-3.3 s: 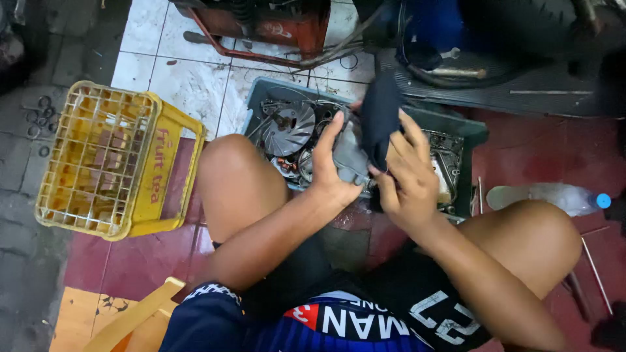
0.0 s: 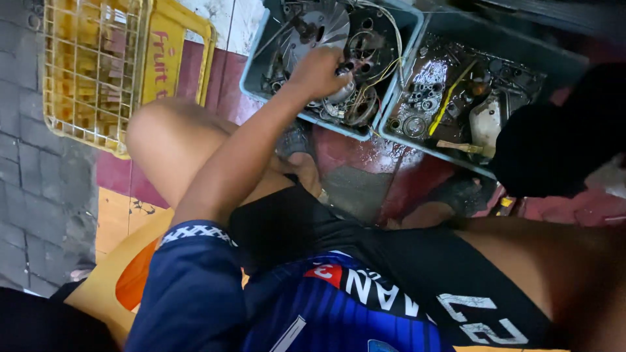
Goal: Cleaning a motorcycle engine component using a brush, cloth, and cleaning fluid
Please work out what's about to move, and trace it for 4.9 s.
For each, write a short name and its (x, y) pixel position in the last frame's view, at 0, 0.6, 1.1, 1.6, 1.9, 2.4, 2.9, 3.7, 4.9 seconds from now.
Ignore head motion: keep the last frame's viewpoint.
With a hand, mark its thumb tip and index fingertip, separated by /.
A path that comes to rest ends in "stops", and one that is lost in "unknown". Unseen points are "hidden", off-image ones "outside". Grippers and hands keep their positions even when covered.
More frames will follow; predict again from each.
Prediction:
dark cleaning cloth: (556, 142) (538, 119) (523, 118) (523, 118) (515, 103) outside outside hidden hidden
gray metal engine housing: (338, 86) (346, 77) (376, 67) (369, 90) (379, 95) (361, 97) (366, 97) (383, 80) (431, 103)
plastic bottle with blue cap: (606, 178) (606, 178) (606, 178) (606, 178) (606, 178) (606, 178) (606, 178) outside (606, 174)
left hand: (352, 78)/(341, 66) (352, 94)/(342, 67) (384, 24)/(397, 50) (376, 46)/(388, 71) (386, 57)/(398, 77) (365, 58)/(381, 72) (370, 59)/(383, 77) (380, 40)/(404, 59) (427, 61)/(461, 79)
right hand: (594, 57)/(599, 70) (543, 78)/(569, 96) unknown

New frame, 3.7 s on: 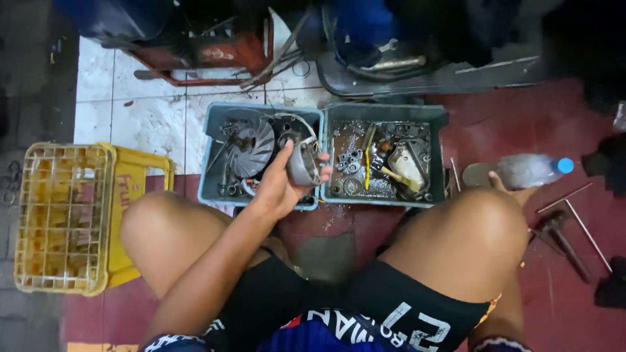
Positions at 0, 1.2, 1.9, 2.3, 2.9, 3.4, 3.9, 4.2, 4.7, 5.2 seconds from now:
gray metal engine housing: (304, 164) (340, 170) (302, 166) (306, 165) (309, 167) (311, 166) (327, 166) (339, 165) (354, 168) (363, 178)
plastic bottle with blue cap: (518, 172) (454, 182) (369, 248) (365, 254) (371, 260) (375, 271) (382, 265) (397, 270) (410, 280) (415, 278)
left hand: (291, 141)/(314, 148) (325, 146)/(353, 150) (283, 138)/(311, 146) (295, 140)/(314, 146) (302, 149)/(310, 145) (302, 148)/(312, 144) (320, 146)/(330, 151) (336, 146)/(343, 156) (353, 145)/(361, 155) (364, 160)/(371, 170)
right hand: (521, 178)/(545, 178) (445, 196)/(437, 149) (341, 229)/(341, 222) (327, 223)/(336, 227) (335, 221)/(341, 226) (334, 232)/(344, 236) (347, 218)/(354, 224) (366, 222)/(372, 230) (379, 228)/(384, 231) (379, 224)/(384, 230)

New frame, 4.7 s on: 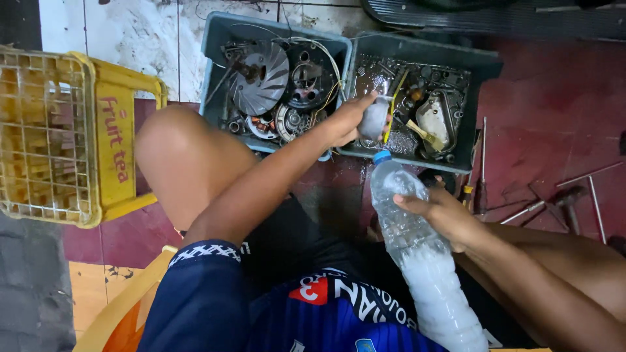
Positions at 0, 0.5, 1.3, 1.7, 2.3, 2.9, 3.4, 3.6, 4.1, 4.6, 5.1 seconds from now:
gray metal engine housing: (375, 118) (382, 131) (384, 123) (387, 113) (387, 110) (380, 94) (392, 107) (395, 110) (394, 124) (375, 100) (364, 104)
plastic bottle with blue cap: (423, 254) (431, 254) (431, 248) (430, 245) (430, 189) (574, 113) (568, 138) (566, 135) (563, 141) stops
left hand: (378, 90)/(385, 103) (387, 110)/(392, 122) (392, 102)/(385, 110) (392, 101)/(384, 106) (390, 89)/(385, 101) (388, 107)/(375, 90) (393, 118)/(389, 103) (396, 124)/(397, 105) (401, 135)/(402, 108) (361, 75)/(382, 70) (368, 72)/(371, 92)
right hand: (396, 194)/(399, 194) (398, 190)/(400, 194) (401, 187)/(401, 191) (403, 185)/(404, 190) (435, 158)/(440, 160) (577, 112)/(615, 102) (550, 143)/(569, 145) (524, 164)/(542, 146) (412, 95)/(407, 104) (392, 107)/(388, 116) (406, 92)/(401, 100)

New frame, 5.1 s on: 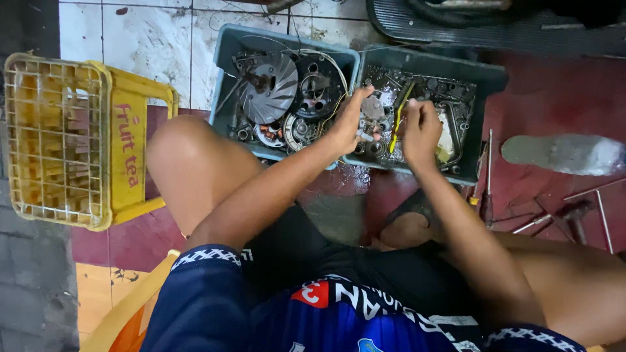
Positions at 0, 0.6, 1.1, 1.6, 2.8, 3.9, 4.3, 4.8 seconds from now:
gray metal engine housing: (371, 115) (371, 117) (381, 124) (398, 113) (378, 140) (390, 140) (387, 148) (379, 154)
left hand: (374, 85)/(378, 104) (369, 86)/(372, 110) (390, 96)/(393, 113) (397, 110)/(407, 92) (368, 130)/(390, 121) (392, 151)/(396, 116) (387, 155)/(393, 125) (380, 154)/(388, 132)
right hand: (412, 104)/(407, 112) (410, 99)/(402, 102) (377, 140)/(384, 93) (383, 130)/(412, 95) (373, 166)/(413, 156) (375, 150)/(402, 128) (375, 163)/(397, 130) (380, 183)/(391, 137)

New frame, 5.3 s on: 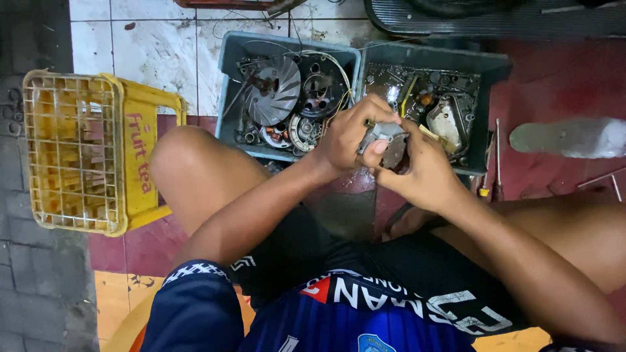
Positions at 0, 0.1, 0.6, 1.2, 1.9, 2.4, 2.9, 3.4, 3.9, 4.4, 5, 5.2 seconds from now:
gray metal engine housing: (385, 144) (386, 144) (386, 141) (386, 143) (389, 145) (390, 143) (387, 152) (388, 154) (387, 157) (389, 123) (375, 118) (355, 111)
left hand: (386, 144)/(393, 120) (386, 143)/(393, 121) (389, 138)/(394, 119) (388, 138)/(393, 120) (391, 142)/(395, 125) (390, 143)/(398, 123) (379, 144)/(396, 137) (390, 139)/(394, 136) (393, 145)/(392, 142) (390, 111)/(386, 113) (369, 102)/(384, 95) (332, 69)/(375, 86)
right hand: (373, 173)/(395, 124) (378, 175)/(395, 124) (389, 175)/(395, 122) (383, 170)/(395, 121) (384, 180)/(394, 128) (384, 169)/(397, 122) (372, 178)/(385, 142) (375, 182)/(380, 151) (371, 193)/(375, 159) (385, 149)/(384, 126) (413, 81)/(414, 96) (422, 129)/(429, 118)

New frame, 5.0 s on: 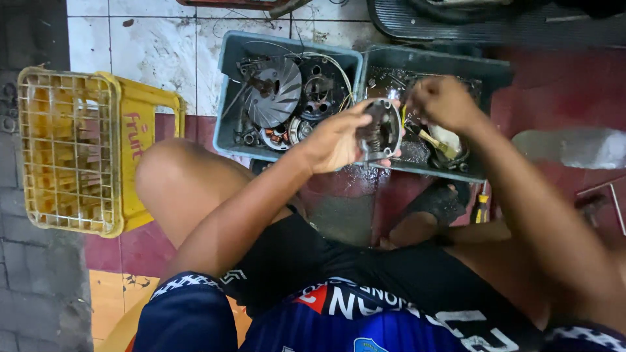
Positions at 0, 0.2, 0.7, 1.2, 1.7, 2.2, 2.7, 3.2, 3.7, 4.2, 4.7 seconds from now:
gray metal engine housing: (379, 130) (358, 123) (348, 124) (353, 131) (361, 132) (350, 118) (353, 110) (348, 116) (356, 118) (348, 114) (339, 110)
wooden paintbrush with black tip: (436, 143) (433, 137) (444, 134) (357, 224) (346, 236) (333, 214) (314, 254) (332, 253) (331, 267) (323, 247) (314, 247)
left hand: (373, 115)/(388, 106) (337, 81)/(379, 98) (323, 81)/(369, 106) (336, 92)/(369, 121) (342, 99)/(369, 114) (324, 94)/(362, 98) (322, 79)/(358, 83) (332, 85)/(352, 93) (341, 88)/(366, 96) (336, 86)/(363, 93) (323, 73)/(338, 90)
right hand: (416, 91)/(417, 106) (423, 137)/(431, 126) (443, 123)/(448, 120) (408, 165)/(396, 148) (391, 169)/(380, 164) (367, 155)/(358, 146) (382, 152)/(364, 145) (387, 167)/(376, 158) (390, 164)/(377, 151) (396, 161)/(386, 146) (402, 139)/(389, 129)

